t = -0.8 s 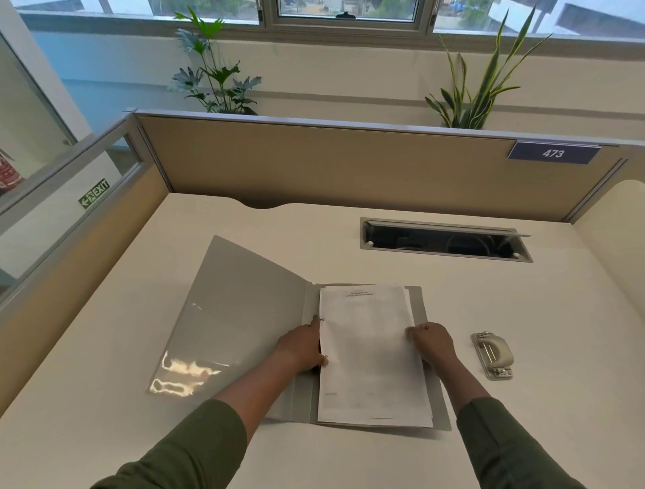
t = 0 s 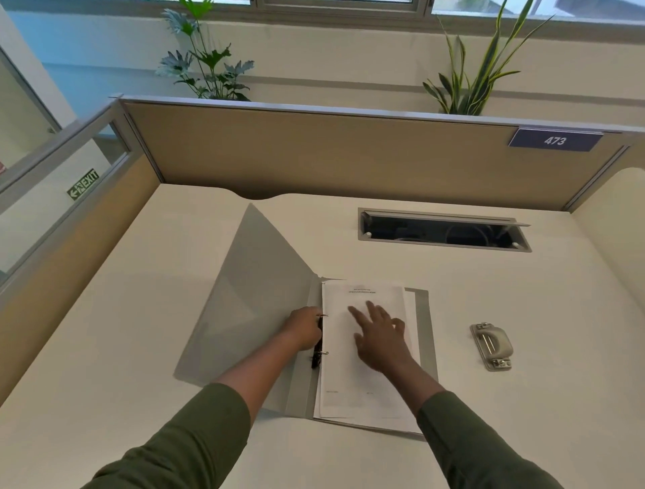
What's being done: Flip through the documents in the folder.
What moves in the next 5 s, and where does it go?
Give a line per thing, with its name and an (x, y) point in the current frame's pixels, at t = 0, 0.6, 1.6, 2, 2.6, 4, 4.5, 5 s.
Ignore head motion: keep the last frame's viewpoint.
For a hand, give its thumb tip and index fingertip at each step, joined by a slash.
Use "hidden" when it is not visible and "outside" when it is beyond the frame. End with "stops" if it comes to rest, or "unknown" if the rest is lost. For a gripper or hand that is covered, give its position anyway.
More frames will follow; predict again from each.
left hand: (314, 325)/(322, 324) (314, 326)/(315, 312) (306, 358)/(308, 356) (305, 358)/(306, 352) (308, 347)/(308, 349) (326, 358)/(321, 344) (305, 336)/(314, 326) (243, 270)/(233, 255)
right hand: (357, 331)/(353, 303) (353, 352)/(356, 321) (409, 347)/(418, 347) (410, 353)/(417, 347) (322, 339)/(326, 337) (335, 337)/(330, 337) (378, 353)/(388, 334) (430, 374)/(431, 377)

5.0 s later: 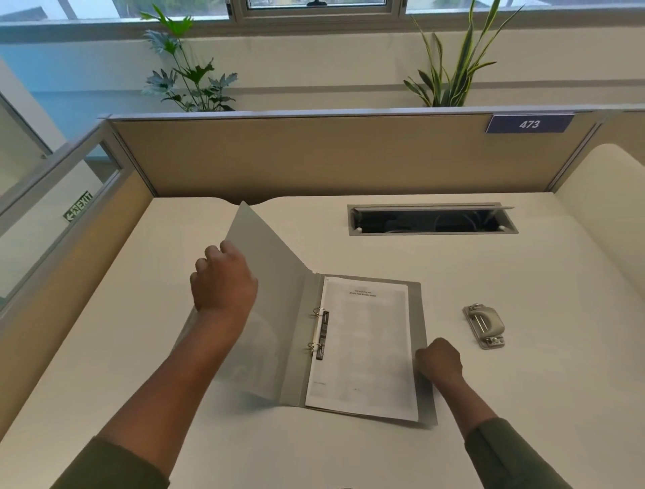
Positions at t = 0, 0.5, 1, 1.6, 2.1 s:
grey ring binder: (307, 335) (342, 323) (362, 314) (377, 315) (386, 305)
left hand: (235, 269)/(225, 255) (307, 248)/(303, 236) (331, 282)/(316, 289) (335, 311)/(324, 315) (347, 306)/(338, 305)
right hand: (425, 356)/(427, 359) (426, 339)/(421, 341) (424, 301)/(414, 314) (427, 314)/(416, 308) (432, 305)/(431, 302)

